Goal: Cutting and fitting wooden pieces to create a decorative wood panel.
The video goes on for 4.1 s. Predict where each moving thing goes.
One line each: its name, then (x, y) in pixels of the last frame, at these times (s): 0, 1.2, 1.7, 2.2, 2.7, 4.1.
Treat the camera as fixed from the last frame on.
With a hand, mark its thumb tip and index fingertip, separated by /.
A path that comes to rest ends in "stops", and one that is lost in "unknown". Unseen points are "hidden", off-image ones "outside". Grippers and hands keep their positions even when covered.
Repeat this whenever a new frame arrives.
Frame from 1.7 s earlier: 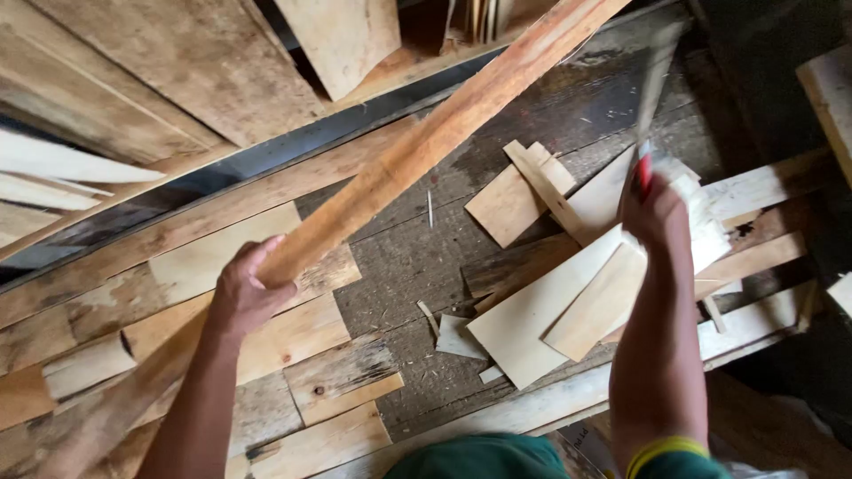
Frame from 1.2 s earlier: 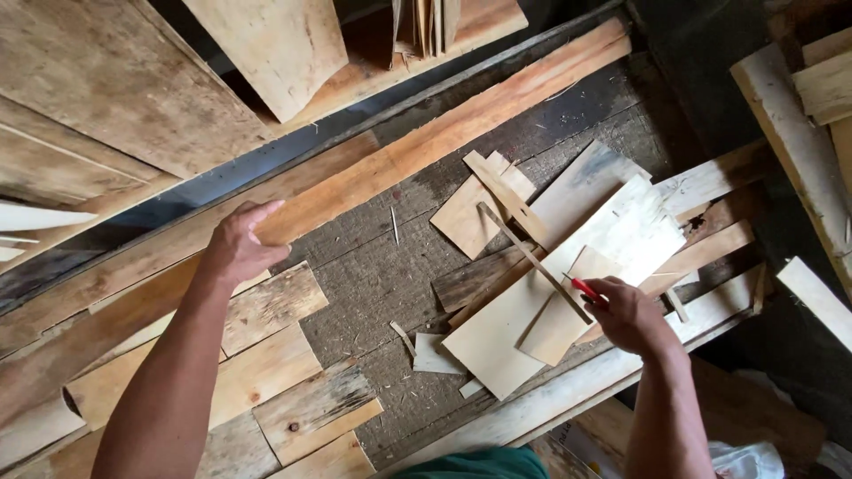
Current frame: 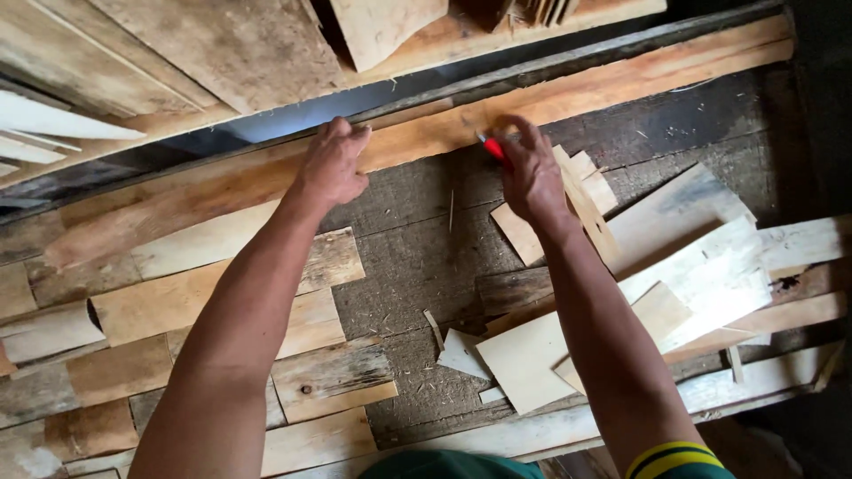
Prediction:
red utility knife: (491, 145) (494, 129) (497, 124) (475, 137) (470, 131) (464, 131)
left hand: (361, 180)/(366, 127) (433, 133)/(431, 118) (442, 147)/(442, 151) (450, 143)/(452, 133) (445, 139)/(447, 109) (444, 141)/(440, 111)
right hand: (507, 155)/(493, 131) (501, 143)/(498, 119) (503, 142)/(503, 116) (480, 158)/(484, 131) (466, 159)/(483, 132) (473, 153)/(469, 136)

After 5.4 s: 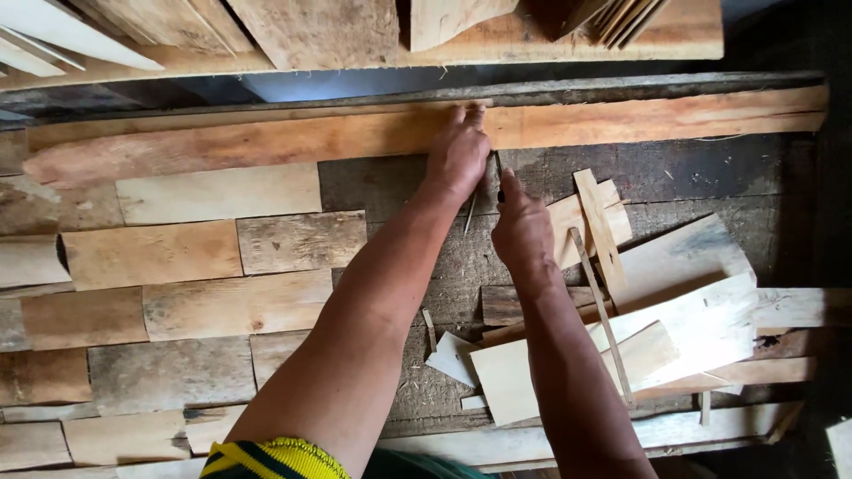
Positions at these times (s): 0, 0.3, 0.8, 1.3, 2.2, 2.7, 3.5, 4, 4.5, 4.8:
red utility knife: (502, 180) (508, 167) (497, 143) (493, 134) (506, 179) (497, 140) (493, 132) (496, 139) (504, 151) (501, 181)
left hand: (477, 136)/(479, 109) (468, 136)/(468, 129) (475, 121)/(469, 108) (469, 149)/(473, 141) (471, 146)/(474, 127) (475, 144)/(478, 130) (478, 147)/(478, 127) (480, 134)/(478, 117) (481, 132)/(483, 126) (482, 126)/(480, 120)
right hand: (515, 199)/(506, 173) (518, 197)/(514, 163) (503, 169)/(507, 136) (508, 156)/(504, 143) (515, 203)/(510, 173) (496, 170)/(508, 133) (496, 160)/(504, 125) (505, 169)/(502, 135) (514, 177)/(505, 153) (514, 201)/(505, 178)

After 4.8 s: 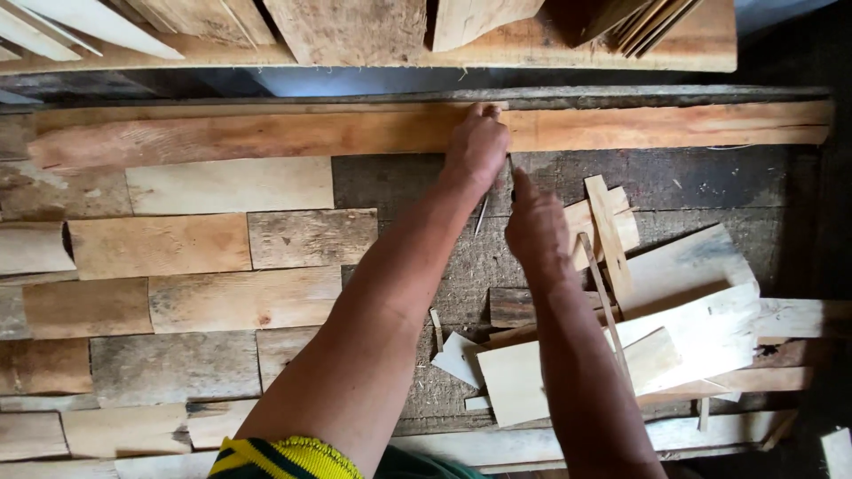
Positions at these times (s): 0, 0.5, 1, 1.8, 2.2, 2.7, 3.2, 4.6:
red utility knife: (514, 180) (519, 143) (515, 133) (518, 134) (518, 174) (526, 143) (520, 139) (517, 129)
left hand: (495, 123)/(492, 117) (490, 158)/(495, 106) (496, 129)/(493, 100) (490, 172)/(497, 156) (497, 149)/(498, 140) (502, 136)/(505, 117) (494, 144)/(497, 139) (491, 180)/(493, 162)
right hand: (527, 200)/(517, 176) (536, 172)/(532, 133) (519, 161)/(528, 123) (528, 163)/(521, 144) (530, 202)/(526, 173) (537, 173)/(538, 136) (524, 167)/(533, 132) (529, 159)/(522, 134)

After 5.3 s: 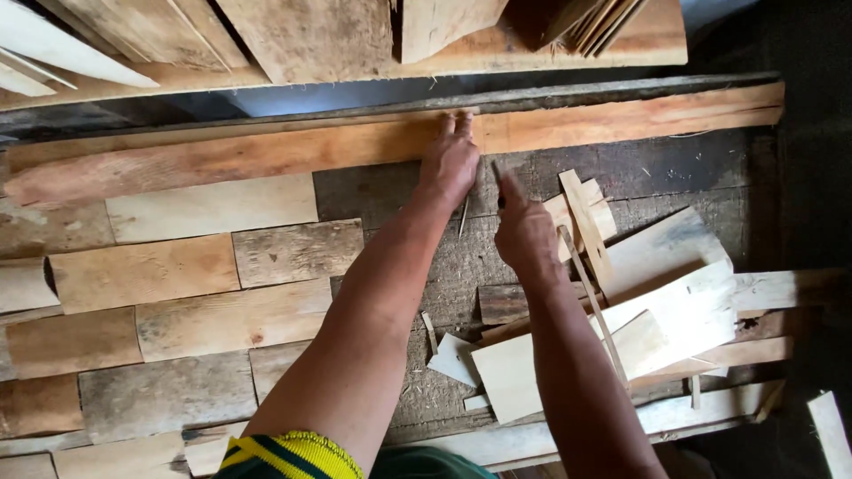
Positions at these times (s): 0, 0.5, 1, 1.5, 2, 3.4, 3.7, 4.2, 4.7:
long orange-brown wood strip: (406, 138) (406, 138) (406, 138) (406, 138) (406, 138) (572, 295) (512, 448) outside outside
red utility knife: (501, 186) (492, 139) (491, 126) (490, 128) (500, 185) (528, 361) stops
left hand: (465, 145)/(465, 118) (462, 152)/(462, 156) (463, 146)/(469, 113) (477, 183)/(470, 162) (464, 144)/(461, 148) (500, 291)/(508, 265) (501, 452)/(492, 389) outside (429, 421)/(400, 425)
right hand: (511, 208)/(509, 175) (501, 164)/(503, 132) (500, 153)/(500, 127) (501, 158)/(494, 131) (507, 205)/(499, 180) (617, 288)/(586, 270) (591, 321)/(566, 292) (563, 384)/(532, 365) (491, 415)/(478, 395)

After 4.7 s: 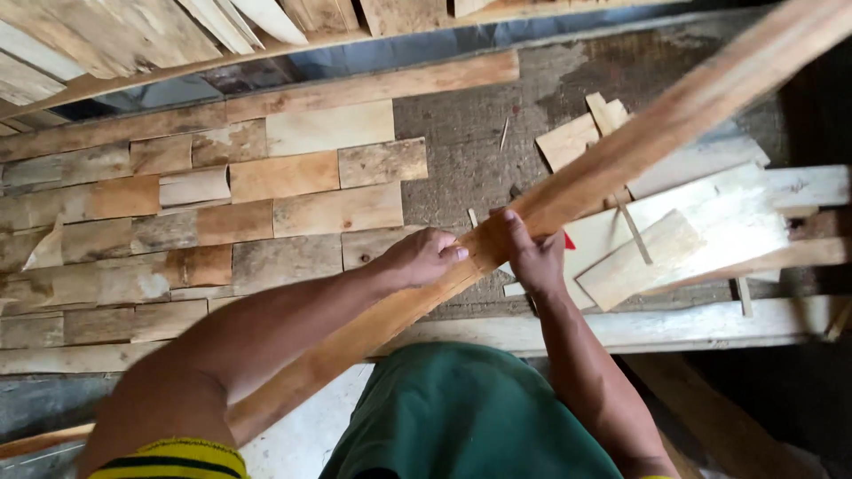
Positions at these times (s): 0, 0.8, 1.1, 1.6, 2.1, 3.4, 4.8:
long orange-brown wood strip: (477, 253) (471, 272) (454, 284) (419, 346) (157, 329) (202, 214) outside
shorter orange-brown wood strip: hidden hidden hidden (610, 154) (519, 131) (507, 169) (512, 212)
left hand: (465, 252)/(444, 262) (464, 281)/(464, 292) (466, 283)/(471, 283) (462, 309)/(453, 315) (398, 301)/(385, 296) (363, 328)/(348, 314) (480, 297)/(484, 280)
right hand: (507, 213)/(501, 212) (477, 236)/(473, 224) (456, 280)/(443, 263) (525, 213)/(521, 200) (489, 256)/(494, 239) (489, 282)/(498, 276) outside

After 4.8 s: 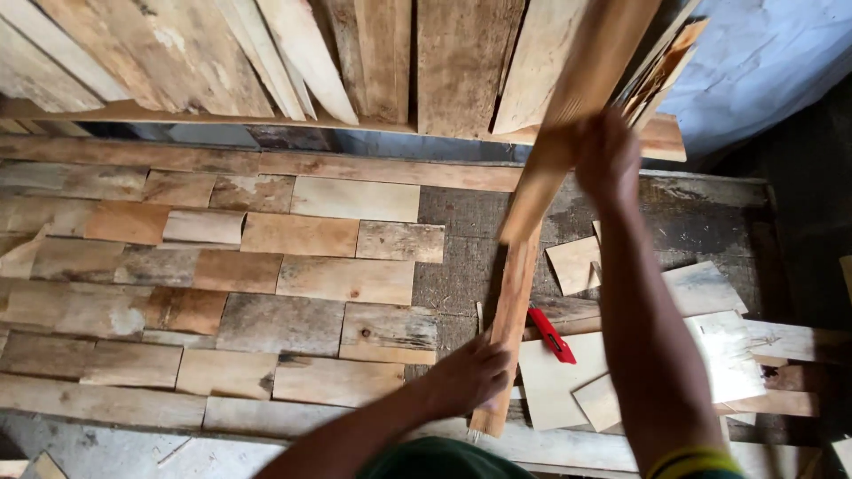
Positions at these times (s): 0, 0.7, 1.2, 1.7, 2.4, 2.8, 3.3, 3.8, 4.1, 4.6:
long orange-brown wood strip: (586, 87) (582, 50) (583, 39) (549, 121) (549, 121) (549, 121) (549, 121) (549, 121) hidden hidden
shorter orange-brown wood strip: (513, 313) (513, 313) (513, 313) (513, 313) (515, 304) (515, 295) (395, 262) (360, 289) (344, 298) (363, 280)
red utility knife: (551, 335) (551, 335) (551, 335) (551, 335) (551, 335) (551, 335) (551, 335) (551, 335) (543, 321) (525, 298)
left hand: (492, 394)/(498, 378) (403, 420)/(393, 397) (404, 414)/(392, 391) (419, 369)/(408, 351) (473, 376)/(475, 376) (482, 324)/(483, 315) (386, 267)/(385, 265) (351, 294)/(344, 288) (337, 303)/(331, 299) (375, 285)/(365, 281)
right hand: (592, 121)/(585, 133) outside (618, 3)/(614, 5) (593, 126)/(601, 115) (481, 373)/(519, 353) (496, 388)/(540, 361) (517, 354)/(545, 325) (512, 323)/(513, 316) (526, 338)/(558, 321) (537, 310)/(525, 312)

